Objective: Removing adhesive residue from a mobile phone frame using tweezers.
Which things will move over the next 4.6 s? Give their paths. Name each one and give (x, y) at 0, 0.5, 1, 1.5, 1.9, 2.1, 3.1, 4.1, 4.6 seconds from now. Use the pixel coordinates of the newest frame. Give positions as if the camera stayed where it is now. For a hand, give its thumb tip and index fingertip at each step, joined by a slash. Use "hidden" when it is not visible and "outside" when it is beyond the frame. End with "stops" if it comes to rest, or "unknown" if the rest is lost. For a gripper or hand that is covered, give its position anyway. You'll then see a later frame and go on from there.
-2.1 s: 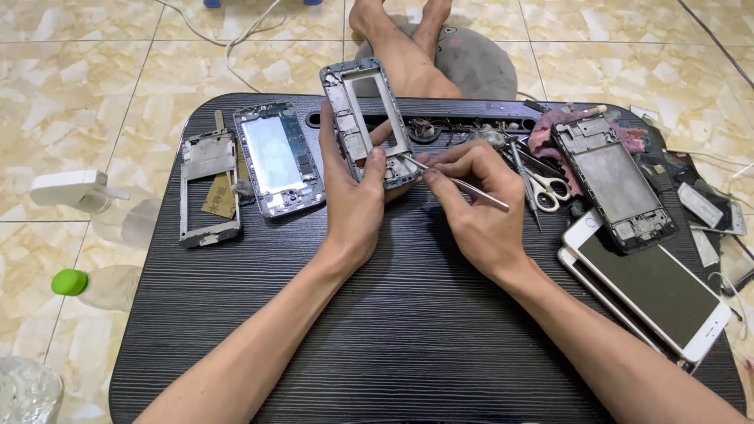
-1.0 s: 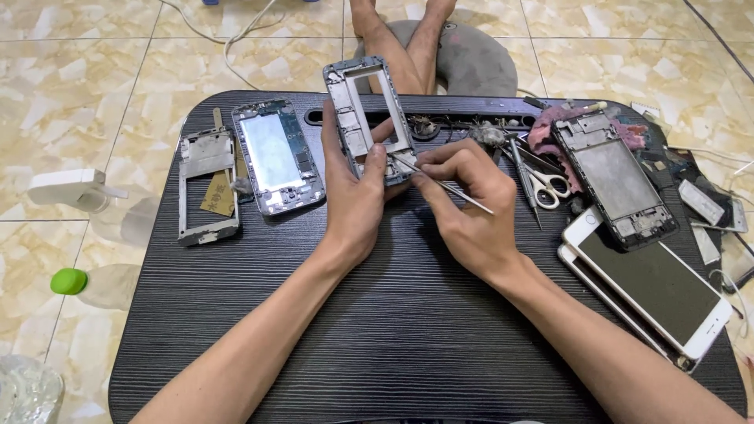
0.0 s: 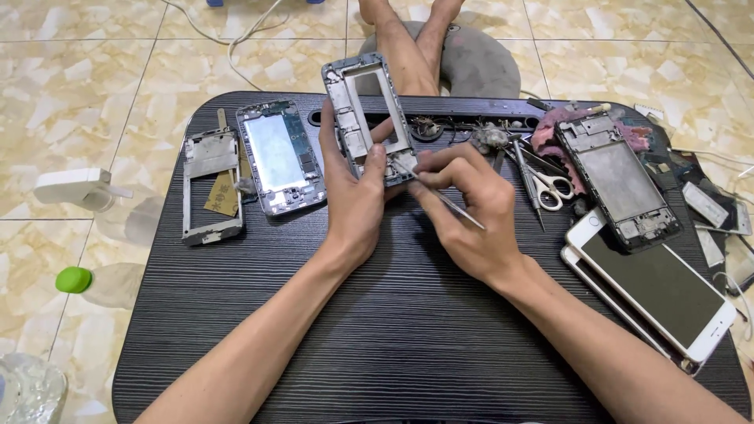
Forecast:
phone mid-frame with rectangular cutout: (370, 120) (368, 119) (365, 119) (370, 119) (372, 123) (367, 125) (366, 123) (400, 132) (386, 130)
metal tweezers: (441, 197) (464, 186) (474, 175) (457, 182) (460, 188) (447, 191) (448, 197) (353, 186) (414, 157)
left hand: (384, 152)/(323, 102) (379, 149)/(321, 102) (373, 147)/(319, 103) (379, 147)/(323, 105) (377, 148)/(325, 110) (377, 147)/(322, 112) (370, 148)/(319, 115) (322, 171)/(352, 133) (397, 154)/(349, 114)
right hand: (414, 181)/(423, 185) (427, 169)/(439, 176) (447, 162)/(455, 171) (425, 174)/(433, 181) (425, 179)/(436, 185) (412, 178)/(424, 184) (418, 182)/(429, 189) (333, 177)/(336, 175) (376, 154)/(381, 145)

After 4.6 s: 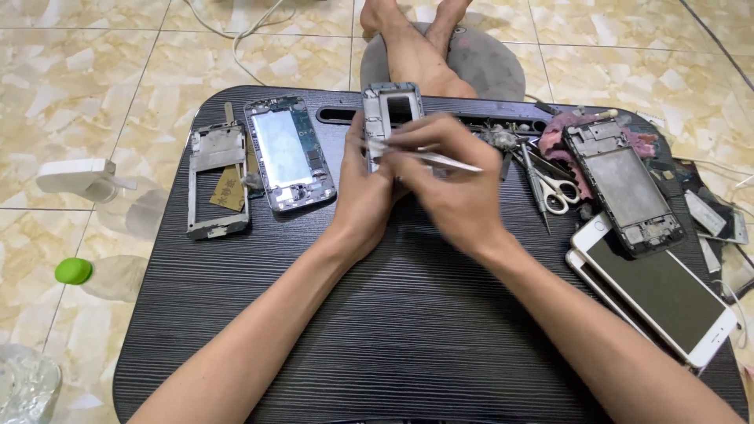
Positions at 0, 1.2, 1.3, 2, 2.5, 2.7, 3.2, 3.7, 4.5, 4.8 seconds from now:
metal tweezers: (424, 155) (474, 165) stops
right hand: (386, 151)/(392, 142) (440, 166)/(446, 156) (440, 166)/(446, 156) (441, 163)/(450, 157) (441, 162)/(452, 156) (440, 163)/(452, 158) (442, 164)/(458, 161) stops

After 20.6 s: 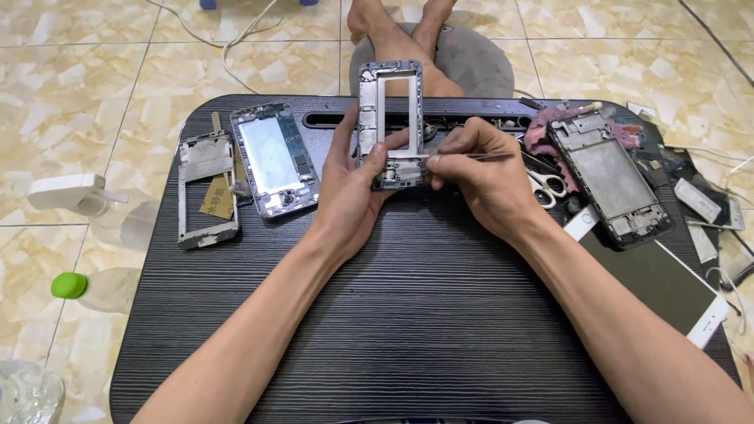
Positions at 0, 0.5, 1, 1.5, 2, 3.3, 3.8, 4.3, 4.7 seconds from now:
phone mid-frame with rectangular cutout: (390, 125) (390, 127) (391, 127) (386, 124) (386, 122) (387, 116) (382, 114) (370, 115) (384, 113)
metal tweezers: (455, 155) (456, 161) (455, 163) (473, 146) (458, 155) (448, 157) (450, 158) stops
left hand: (384, 146)/(353, 107) (382, 145)/(352, 109) (384, 146)/(354, 109) (383, 142)/(343, 108) (378, 138)/(364, 118) (370, 130)/(370, 118) (365, 136)/(363, 122) (340, 117)/(373, 116) (349, 114)/(386, 118)
right hand: (428, 162)/(447, 158) (427, 165)/(447, 161) (428, 165)/(448, 161) (447, 144)/(451, 136) (431, 159)/(425, 148) (423, 163)/(418, 152) (423, 161)/(419, 148) stops

